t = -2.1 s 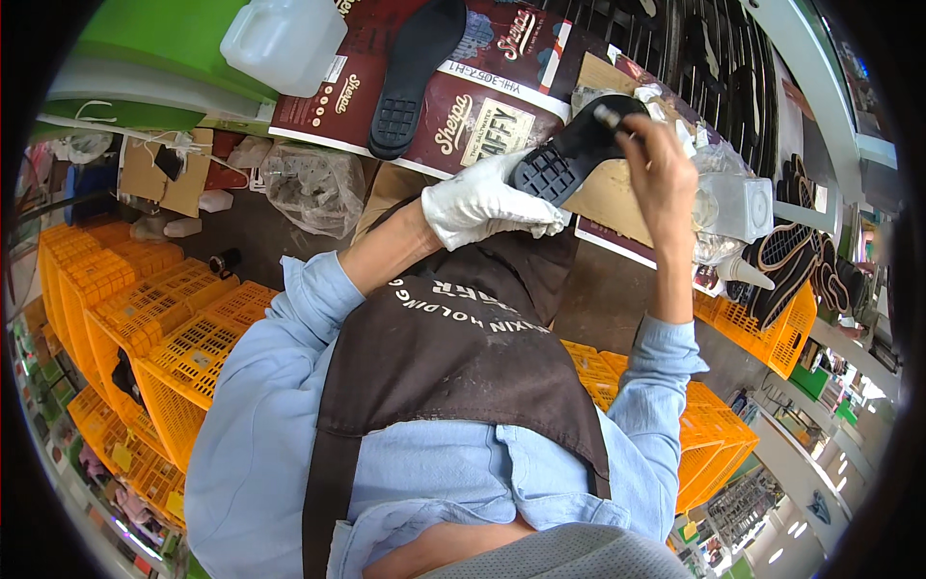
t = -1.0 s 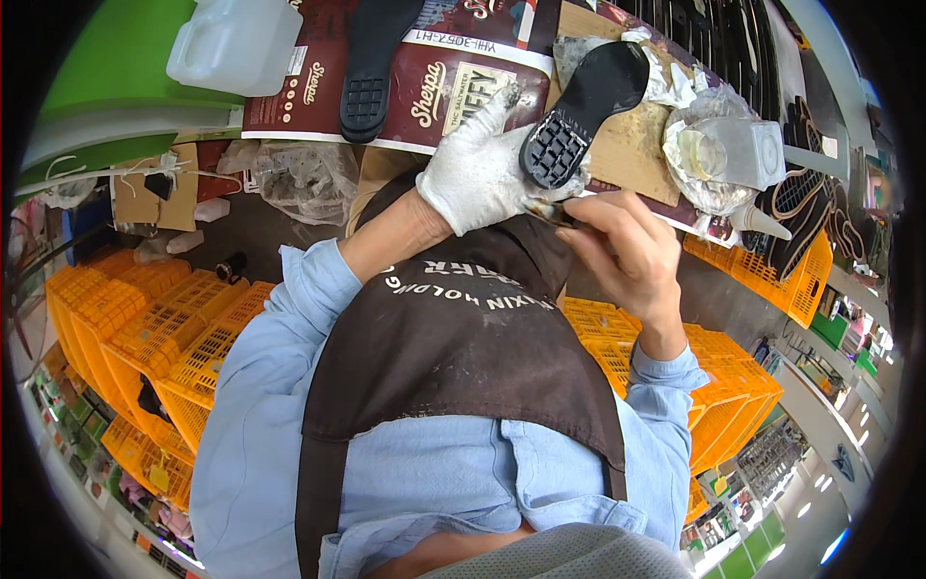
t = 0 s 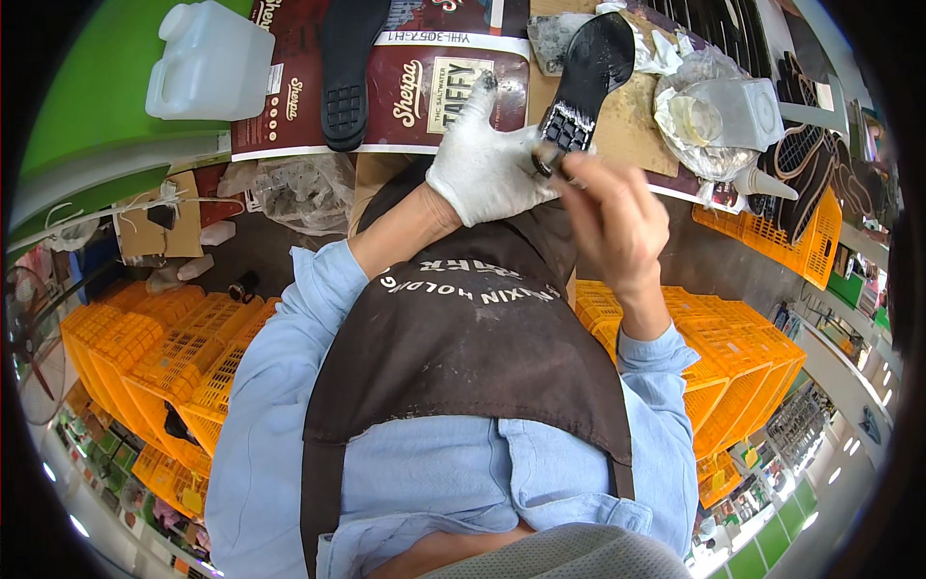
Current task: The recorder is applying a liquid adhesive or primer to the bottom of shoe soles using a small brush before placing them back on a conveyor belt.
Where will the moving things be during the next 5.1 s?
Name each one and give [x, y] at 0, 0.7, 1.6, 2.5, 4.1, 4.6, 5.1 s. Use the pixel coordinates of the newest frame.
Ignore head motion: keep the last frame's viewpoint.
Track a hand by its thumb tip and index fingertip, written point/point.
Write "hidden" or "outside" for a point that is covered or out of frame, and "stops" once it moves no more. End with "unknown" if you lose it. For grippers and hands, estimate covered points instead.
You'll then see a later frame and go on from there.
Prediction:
small glue brush: [554, 161] [602, 87] [620, 44] [551, 49] [672, 116] [665, 104] [651, 104]
black rubber shoe sole: [584, 90] [586, 94] [550, 89] [525, 88] hidden hidden hidden
left hand: [475, 74]/[575, 117] [519, 106]/[575, 122] [462, 111]/[505, 98] [432, 109]/[483, 88] outside outside [393, 115]/[328, 79]
right hand: [561, 180]/[569, 159] [629, 84]/[629, 78] [646, 39]/[650, 31] [574, 30]/[565, 19] [688, 121]/[691, 109] [685, 110]/[685, 98] [671, 109]/[671, 99]

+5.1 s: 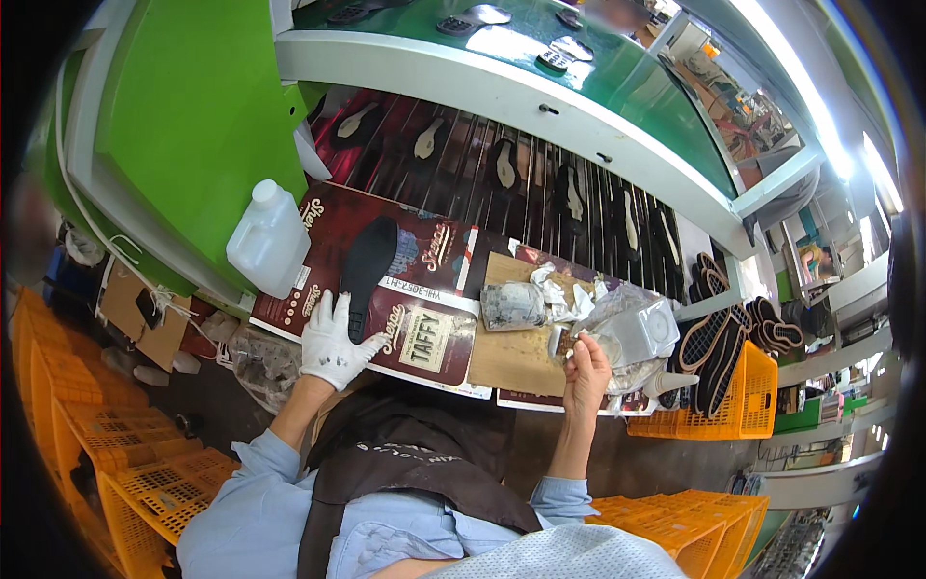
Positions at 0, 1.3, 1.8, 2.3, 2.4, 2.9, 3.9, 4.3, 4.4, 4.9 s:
small glue brush: [564, 342] [605, 339] [602, 341] [614, 347] [614, 348] [612, 343] [536, 324] [577, 303] [560, 302] [574, 277]
black rubber shoe sole: [365, 275] [365, 275] [366, 267] [357, 269] [354, 266] [430, 291] [503, 344] [500, 340] stops
left hand: [381, 338]/[344, 295] [371, 334]/[346, 295] [370, 331]/[344, 295] [342, 296]/[334, 279] [329, 285]/[335, 280] [408, 347]/[417, 335] [485, 395]/[495, 379] [483, 391]/[490, 378] [480, 390]/[488, 377] [462, 386]/[474, 365]
right hand: [579, 343]/[580, 335] [607, 345]/[613, 340] [604, 343]/[610, 342] [620, 348]/[629, 342] [620, 350]/[629, 344] [615, 349]/[621, 341] [547, 324]/[550, 315] [575, 302]/[579, 297] [576, 296]/[580, 292] [573, 275]/[575, 268]

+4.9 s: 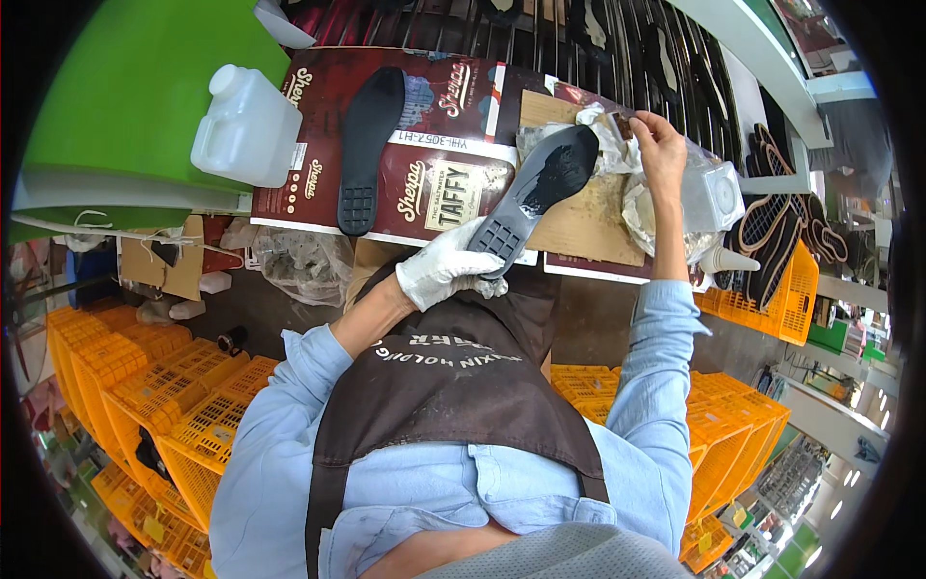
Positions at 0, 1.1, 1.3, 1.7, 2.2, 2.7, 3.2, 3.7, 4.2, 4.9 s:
small glue brush: [625, 126] [555, 123] [523, 163] [538, 119] [503, 170] [489, 190] [545, 159] [520, 203] [495, 264] [506, 231]
black rubber shoe sole: [535, 197] [528, 197] [520, 206] [525, 197] [514, 205] [513, 202] [517, 189] [525, 184] [528, 186] [535, 189]
left hand: [498, 260]/[511, 231] [495, 248]/[510, 219] [497, 247]/[513, 218] [498, 246]/[513, 222] [500, 250]/[511, 220] [495, 256]/[507, 223] [498, 249]/[509, 219] [452, 184]/[503, 181] [451, 182]/[504, 179] [455, 182]/[522, 196]
right hand: [625, 123]/[626, 115] [558, 119]/[554, 108] [541, 137]/[535, 127] [544, 117]/[539, 107] [524, 153]/[517, 143] [511, 166]/[504, 152] [560, 168]/[562, 153] [537, 227]/[536, 212] [517, 271]/[519, 257] [515, 254]/[519, 241]

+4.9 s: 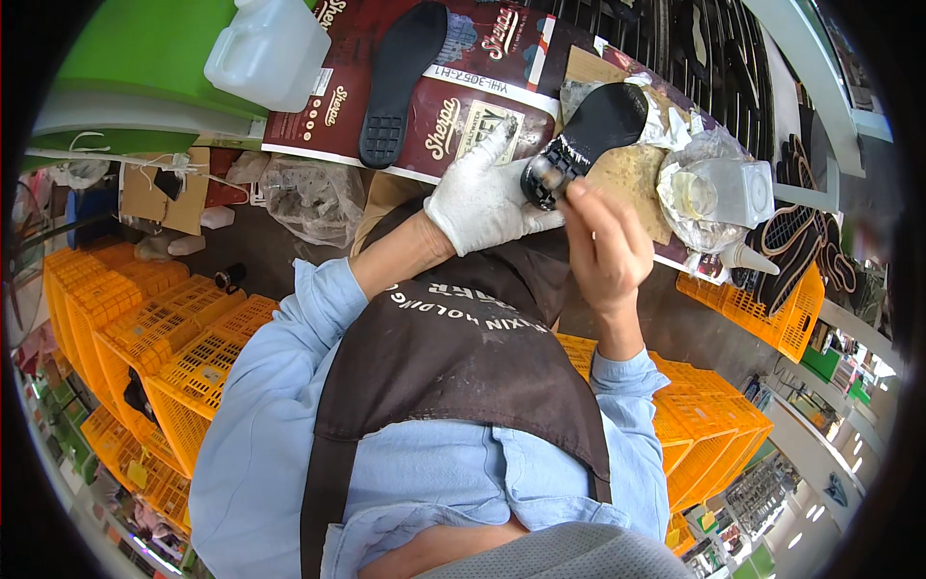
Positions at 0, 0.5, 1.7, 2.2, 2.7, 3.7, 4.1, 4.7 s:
small glue brush: [553, 179] [532, 216] [660, 133] [642, 107] [639, 87] [592, 82] [571, 101] [548, 106]
black rubber shoe sole: [583, 143] [589, 145] [591, 146] [569, 143] [556, 133] [553, 133] [551, 138] [547, 142]
left hand: [499, 121]/[569, 148] [494, 120]/[573, 156] [525, 161]/[556, 155] [483, 149]/[523, 142] [456, 140]/[503, 140] [456, 135]/[499, 133] stops
right hand: [557, 206]/[567, 192] [553, 226]/[565, 211] [669, 129]/[678, 120] [660, 104]/[668, 94] [652, 87]/[657, 73] [610, 74]/[607, 51] [593, 80]/[587, 51] [573, 90]/[570, 59]

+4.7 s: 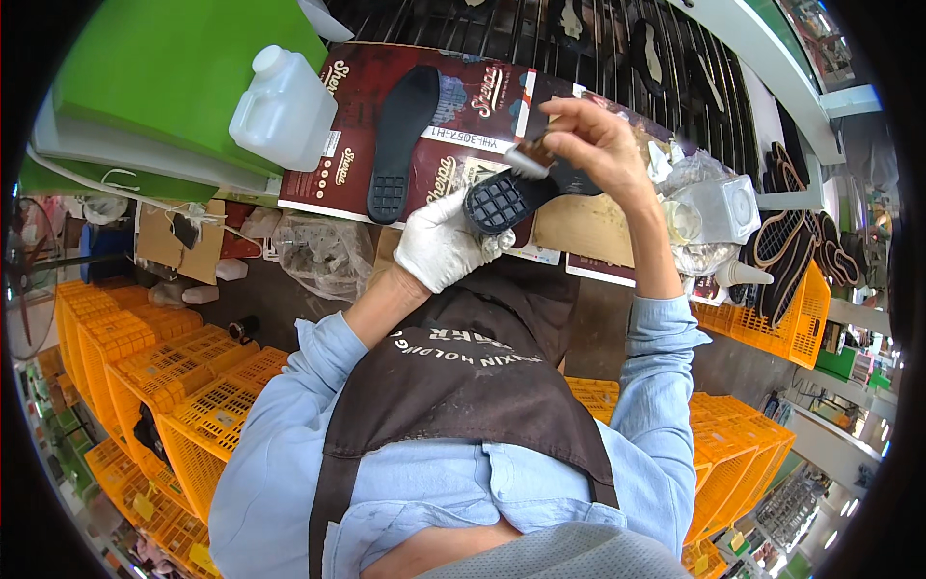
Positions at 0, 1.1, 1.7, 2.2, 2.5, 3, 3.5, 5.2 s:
small glue brush: [531, 156] [501, 176] [564, 161] [609, 242] [621, 198] [615, 159] [646, 167] [642, 215]
black rubber shoe sole: [532, 190] [530, 199] [533, 194] [557, 201] [558, 213] [552, 213] [551, 207] outside
left hand: [456, 186]/[495, 183] [469, 190]/[506, 185] [461, 183]/[505, 185] [472, 217]/[509, 209] [479, 239]/[513, 225] [469, 230]/[509, 228] [463, 227]/[499, 217] outside/[659, 13]
right hand: [552, 139]/[546, 111] [520, 154]/[513, 120] [589, 158]/[598, 133] [630, 239]/[636, 224] [638, 203]/[645, 188] [631, 162]/[635, 147] [646, 162]/[654, 151] [662, 210]/[667, 199]

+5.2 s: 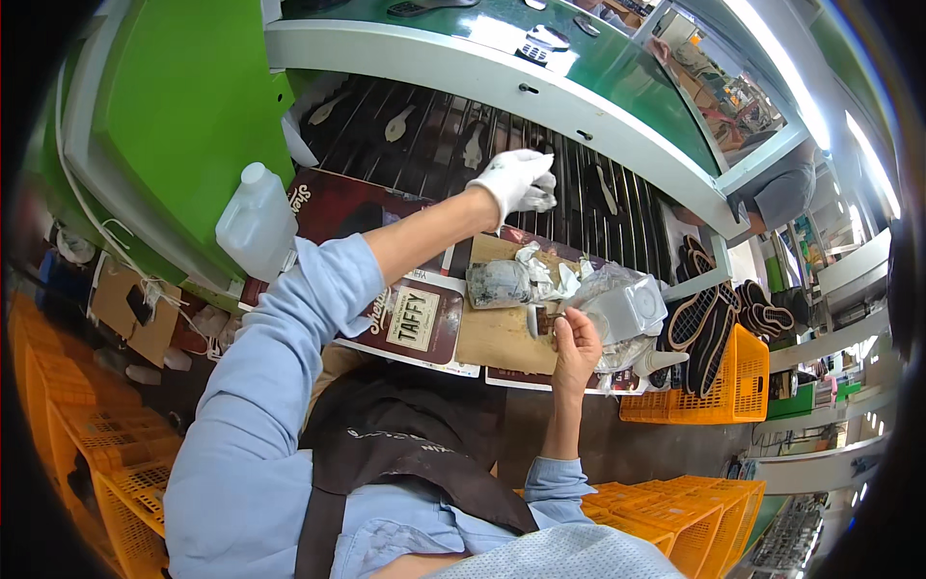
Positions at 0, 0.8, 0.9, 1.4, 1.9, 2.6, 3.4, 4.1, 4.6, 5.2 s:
small glue brush: [543, 321] [538, 329] [539, 330] [559, 338] [601, 317] [589, 319] [594, 320] [527, 271] [523, 291] [531, 269]
black rubber shoe sole: [359, 220] [359, 220] [359, 220] [359, 220] [359, 220] [345, 255] [384, 255] [480, 316] stops
left hand: [546, 132]/[550, 143] [545, 35]/[517, 8] [544, 43]/[519, 10] [425, 309]/[421, 288] [338, 311]/[320, 271] [338, 310]/[313, 273] [356, 316]/[365, 299] [462, 371]/[470, 356] [460, 370]/[469, 353] [454, 368]/[463, 350]
right hand: [560, 314]/[564, 304] [557, 329]/[562, 318] [557, 330]/[562, 318] [576, 336]/[579, 325] [608, 315]/[616, 309] [590, 317]/[597, 313] [599, 326]/[606, 318] [539, 282]/[545, 270] [532, 290]/[536, 281] [542, 262]/[547, 254]

